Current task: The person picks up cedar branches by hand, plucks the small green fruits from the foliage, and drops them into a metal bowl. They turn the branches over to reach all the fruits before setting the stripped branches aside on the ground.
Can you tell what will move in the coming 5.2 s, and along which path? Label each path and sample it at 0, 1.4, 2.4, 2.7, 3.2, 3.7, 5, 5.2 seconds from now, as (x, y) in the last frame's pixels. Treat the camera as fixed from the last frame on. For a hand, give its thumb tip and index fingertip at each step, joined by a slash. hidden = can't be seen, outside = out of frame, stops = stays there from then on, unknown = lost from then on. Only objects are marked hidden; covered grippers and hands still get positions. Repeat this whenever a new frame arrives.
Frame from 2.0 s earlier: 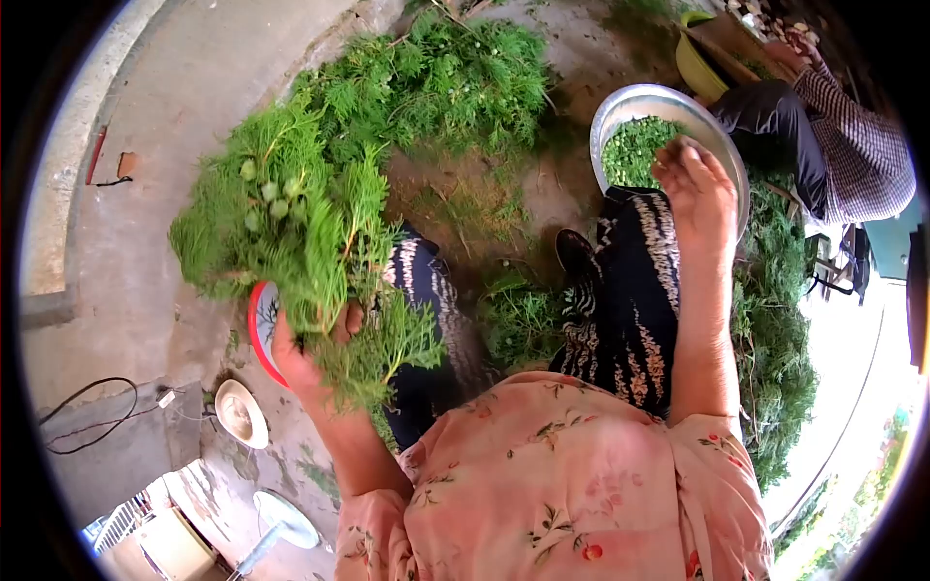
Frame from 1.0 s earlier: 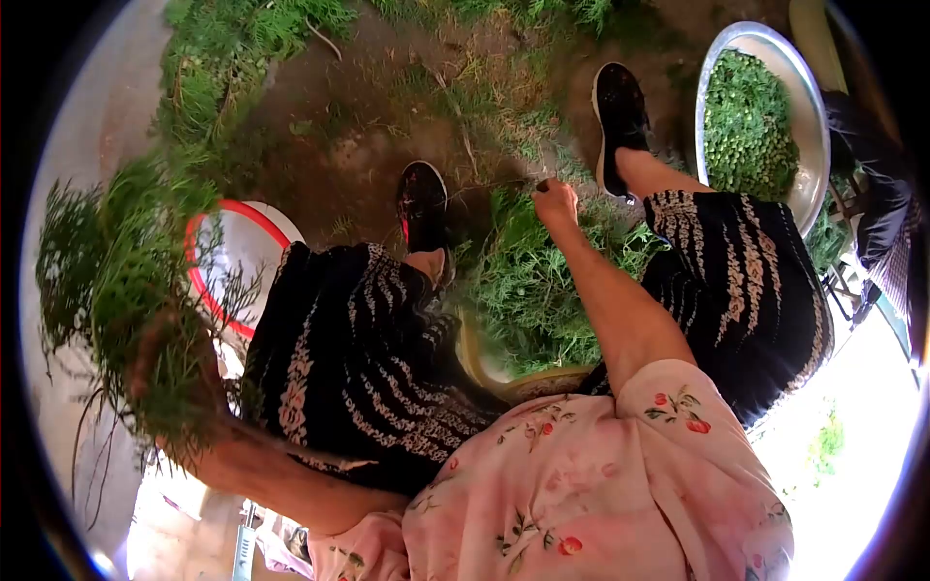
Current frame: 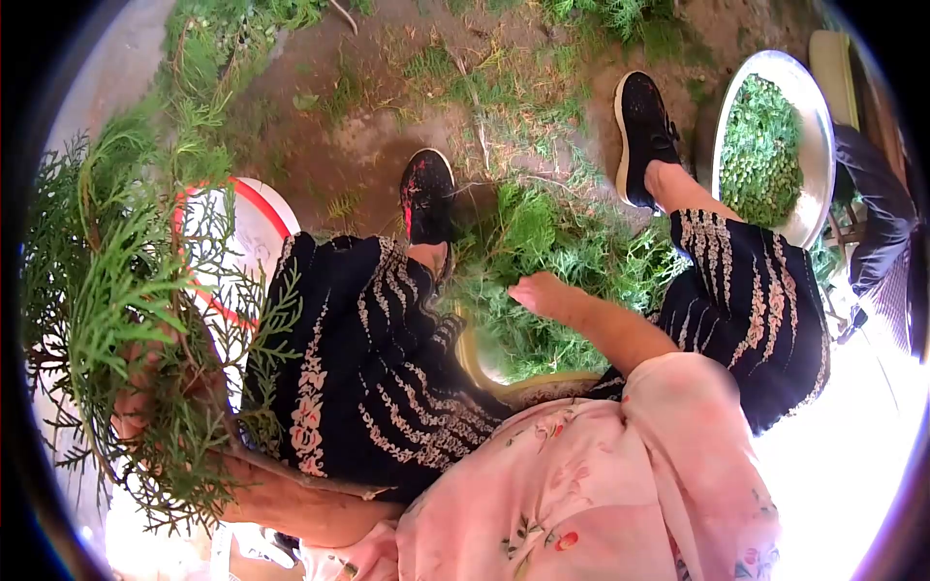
cedar branch with green fruits: (124, 298) hidden outside (751, 576) (734, 552) (746, 547) (709, 517) (731, 539)
left hand: (142, 365)/(136, 323) outside outside/(671, 580) (662, 580)/(662, 569) (648, 566)/(650, 552) (652, 566)/(656, 556) (630, 567)/(641, 516) outside/(670, 522)
right hand: (523, 298)/(521, 296) (825, 410)/(829, 385) outside outside outside (681, 575)/(684, 560) (881, 373)/(887, 341) (872, 360)/(876, 335)

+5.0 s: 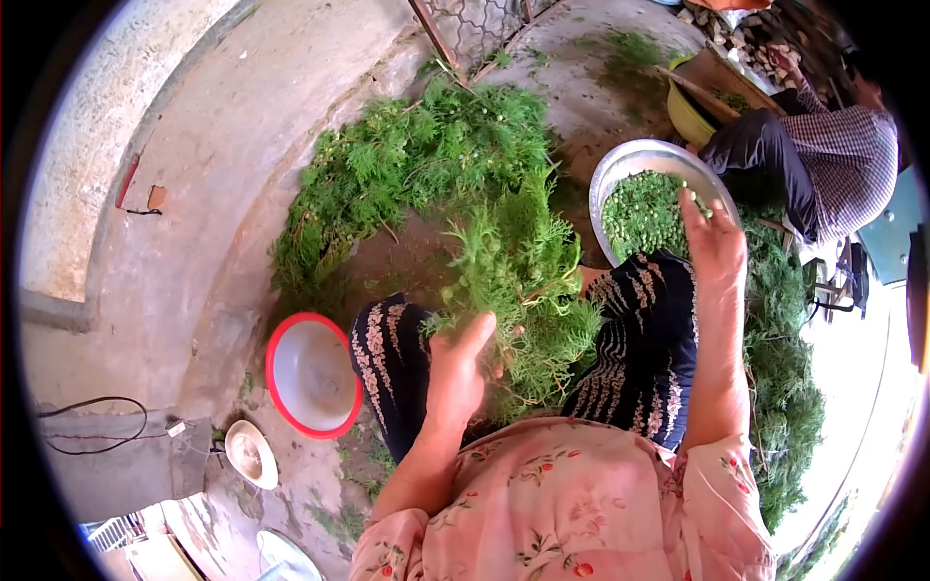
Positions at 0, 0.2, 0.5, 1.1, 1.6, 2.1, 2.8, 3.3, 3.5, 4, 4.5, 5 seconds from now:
cedar branch with green fruits: (516, 283) (527, 276) (522, 261) (506, 258) (519, 266) (520, 261) (512, 260) (520, 278) (525, 269) (517, 264) (515, 270) (530, 281)
left hand: (484, 314)/(500, 317) (478, 300)/(504, 300) (501, 302)/(504, 309) (519, 322)/(507, 313) (512, 331)/(506, 321) (516, 328)/(507, 320) (516, 339)/(508, 325) (507, 343)/(500, 323) (512, 338)/(501, 317) (511, 343)/(500, 317) (507, 342)/(492, 311) (514, 349)/(506, 326)
right hand: (714, 202)/(703, 190) (729, 214)/(720, 204) (630, 251)/(621, 238) (540, 311)/(537, 279) (594, 268)/(593, 257) (672, 240)/(678, 211) (537, 320)/(542, 294) (671, 226)/(665, 216) (715, 218)/(727, 190) (516, 304)/(532, 286) (551, 291)/(552, 287) (547, 290)/(554, 268)

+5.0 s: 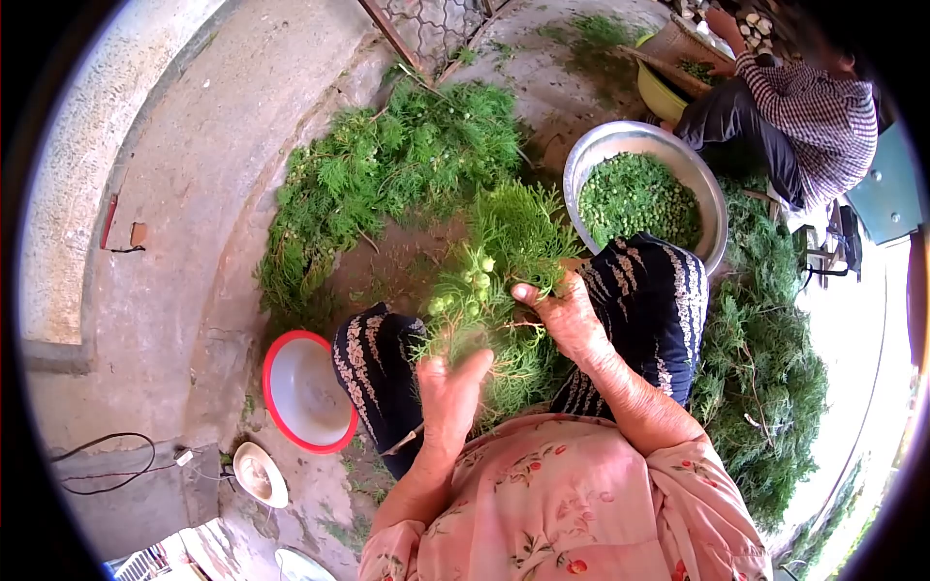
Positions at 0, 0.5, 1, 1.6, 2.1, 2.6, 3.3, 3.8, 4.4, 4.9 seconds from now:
cedar branch with green fruits: (497, 283) (509, 306) (502, 306) (496, 311) (494, 304) (497, 310) (487, 309) (494, 304) (463, 268) (417, 240)
left hand: (486, 353)/(477, 330) (486, 361)/(488, 358) (479, 366)/(477, 343) (478, 363)/(476, 343) (457, 354)/(448, 337) (453, 354)/(461, 347) (452, 359)/(455, 337) (466, 361)/(448, 332) (392, 383)/(435, 360) (389, 329)/(411, 305)
right hand: (515, 290)/(521, 267) (553, 262)/(546, 256) (539, 273)/(530, 262) (521, 292)/(528, 268) (535, 277)/(527, 270) (538, 270)/(534, 257) (501, 337)/(481, 301) (501, 321)/(516, 319) (699, 183)/(697, 183) (716, 204)/(713, 193)

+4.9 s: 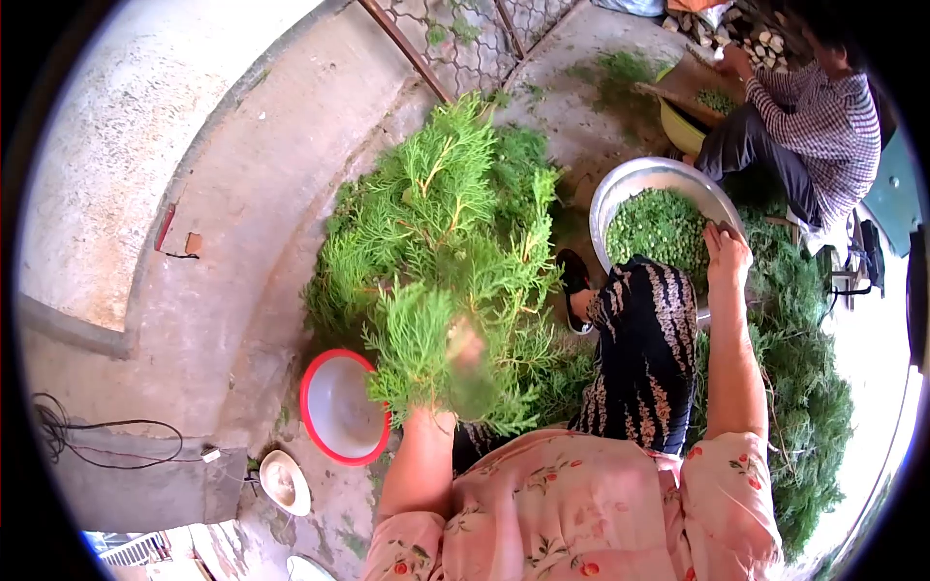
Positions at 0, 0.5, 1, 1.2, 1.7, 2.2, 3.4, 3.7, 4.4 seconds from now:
cedar branch with green fruits: (448, 261) (426, 190) (423, 160) (439, 161) (451, 154) (444, 161) (453, 162) (445, 169) (456, 175)
left hand: (422, 331)/(441, 314) (426, 220)/(415, 208) (416, 188)/(422, 191) (428, 198)/(430, 206) (442, 183)/(443, 192) (428, 193)/(425, 189) (429, 207)/(431, 186) (423, 212)/(426, 187) (433, 212)/(436, 188)
right hand: (724, 230)/(721, 219) (669, 168)/(667, 162) (428, 178)/(426, 161) (429, 185)/(435, 164) (442, 171)/(440, 158) (451, 133)/(449, 139) (445, 154)/(446, 153) (468, 129)/(465, 136) (506, 106)/(504, 111)

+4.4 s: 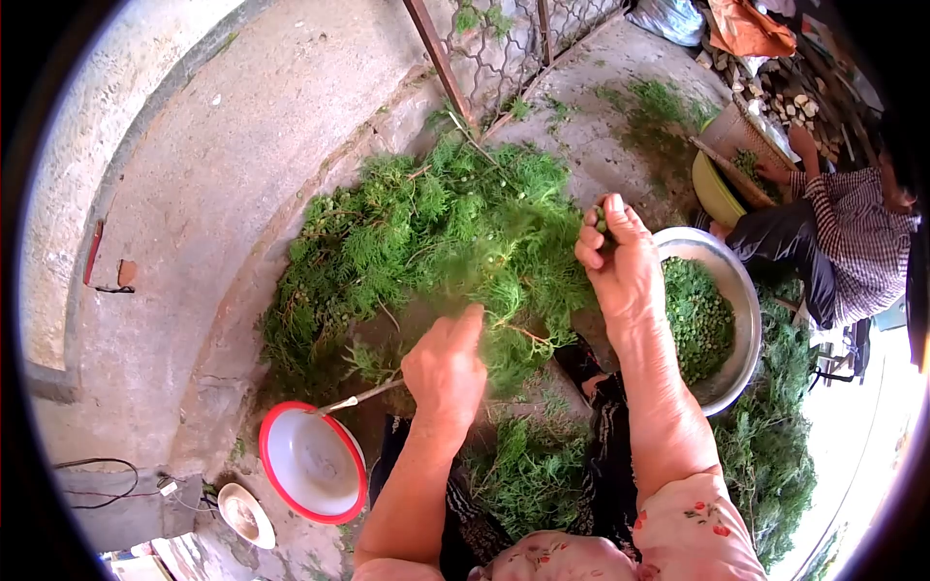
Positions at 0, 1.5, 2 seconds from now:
cedar branch with green fruits: (509, 283) (540, 277) (516, 270)
left hand: (464, 335)/(477, 304) (470, 321)/(476, 299) (476, 295)/(454, 288)
right hand: (616, 195)/(606, 200) (712, 261)/(718, 252) (661, 236)/(651, 227)

